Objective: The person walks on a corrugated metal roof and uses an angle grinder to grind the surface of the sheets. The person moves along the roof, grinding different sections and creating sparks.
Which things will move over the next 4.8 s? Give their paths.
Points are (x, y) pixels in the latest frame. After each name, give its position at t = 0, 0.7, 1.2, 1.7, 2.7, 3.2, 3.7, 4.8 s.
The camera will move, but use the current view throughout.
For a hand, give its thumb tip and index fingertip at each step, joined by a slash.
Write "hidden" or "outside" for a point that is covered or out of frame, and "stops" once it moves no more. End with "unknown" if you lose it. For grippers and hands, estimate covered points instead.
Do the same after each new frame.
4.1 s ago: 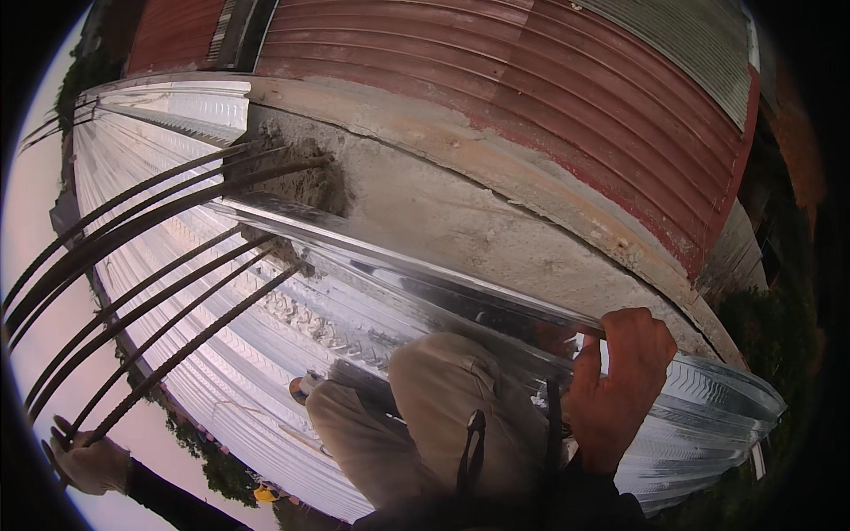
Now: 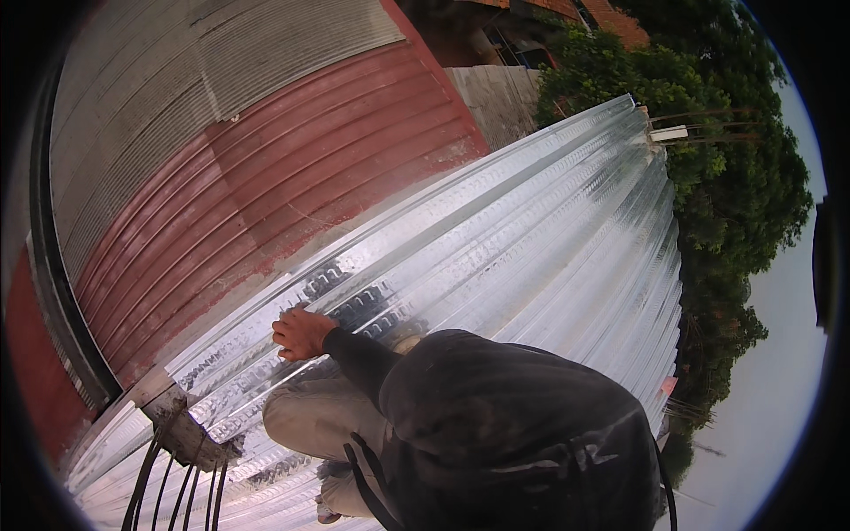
angle grinder: (327, 499) (327, 499) (327, 499) (327, 499) (334, 502) outside outside (670, 492)
right hand: (282, 355)/(285, 337) (283, 356)/(285, 339) (288, 345)/(290, 330) (278, 332)/(284, 317) (278, 331)/(283, 318) (425, 359)/(425, 350) (631, 355)/(623, 354) (693, 385)/(684, 386)

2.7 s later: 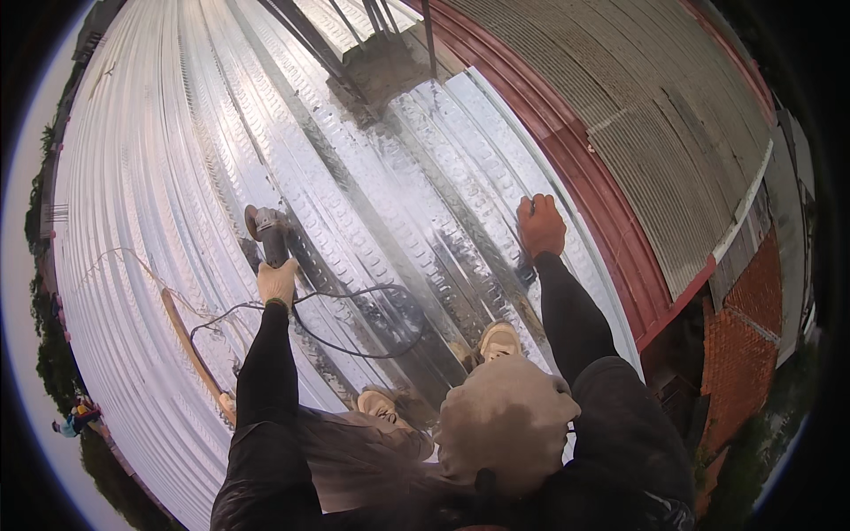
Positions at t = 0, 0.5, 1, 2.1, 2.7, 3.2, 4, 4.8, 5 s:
angle grinder: (272, 240) (211, 330) (177, 389) hidden hidden outside outside outside outside
left hand: (291, 262)/(278, 268) (229, 370)/(223, 362) (173, 450)/(163, 406) unknown
right hand: (524, 200)/(533, 206) (520, 357)/(520, 357) outside outside outside outside outside unknown

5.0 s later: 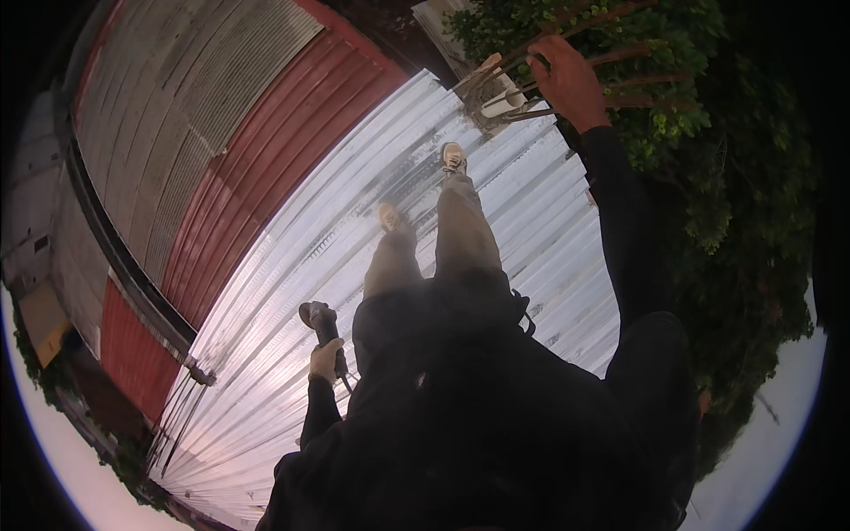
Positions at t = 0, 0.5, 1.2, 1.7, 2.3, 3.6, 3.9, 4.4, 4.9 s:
angle grinder: (325, 328) (378, 327) (397, 303) (416, 301) (412, 302) (382, 280) (367, 289) (356, 256) (320, 230)
left hand: (341, 340)/(339, 346) (397, 334)/(394, 344) (421, 309)/(419, 318) (437, 305)/(437, 313) (435, 300)/(437, 308) (402, 288)/(406, 295) (391, 291)/(392, 299) (383, 272)/(378, 283) (336, 259)/(320, 263)
right hand: (532, 58)/(535, 52) (502, 75)/(509, 79) (511, 81)/(519, 83) (515, 74)/(521, 75) (520, 78)/(528, 80) (509, 79)/(515, 81) (505, 74)/(510, 77) (498, 79)/(502, 80) (511, 70)/(514, 70)

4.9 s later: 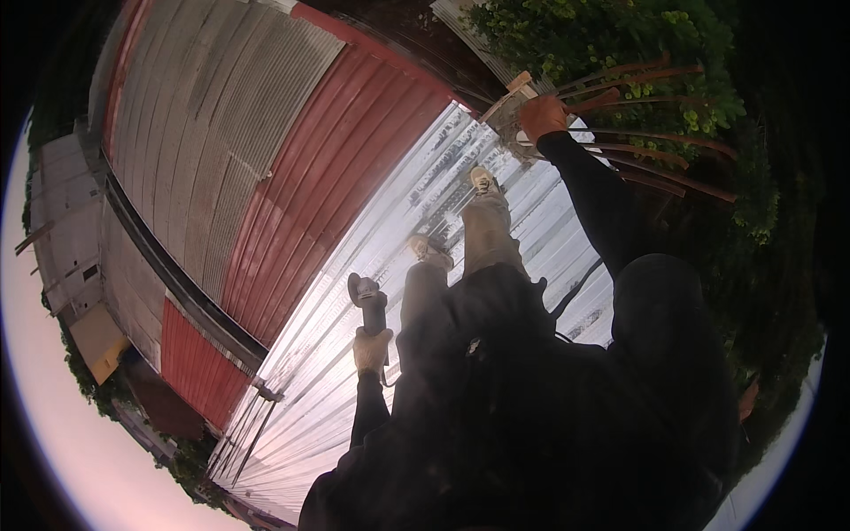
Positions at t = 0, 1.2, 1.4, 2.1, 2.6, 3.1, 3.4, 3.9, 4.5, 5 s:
angle grinder: (372, 305) (392, 221) (408, 205) (464, 175) (473, 171) (478, 178) (476, 183) (474, 184) (481, 172) (488, 160)
left hand: (389, 332)/(376, 332) (389, 246)/(376, 237) (407, 227)/(395, 219) (456, 194)/(449, 185) (464, 191)/(460, 175) (459, 205)/(467, 190) (457, 204)/(465, 196) (459, 208)/(465, 203) (464, 194)/(467, 187) (480, 177)/(475, 176)
right hand: (536, 121)/(539, 121) (548, 98)/(549, 98) (518, 107)/(522, 106) (453, 175)/(455, 174) (472, 162)/(474, 161) (481, 169)/(481, 169) (481, 173)/(478, 174) (477, 176)/(476, 176) (486, 160)/(486, 161) (491, 150)/(491, 151)

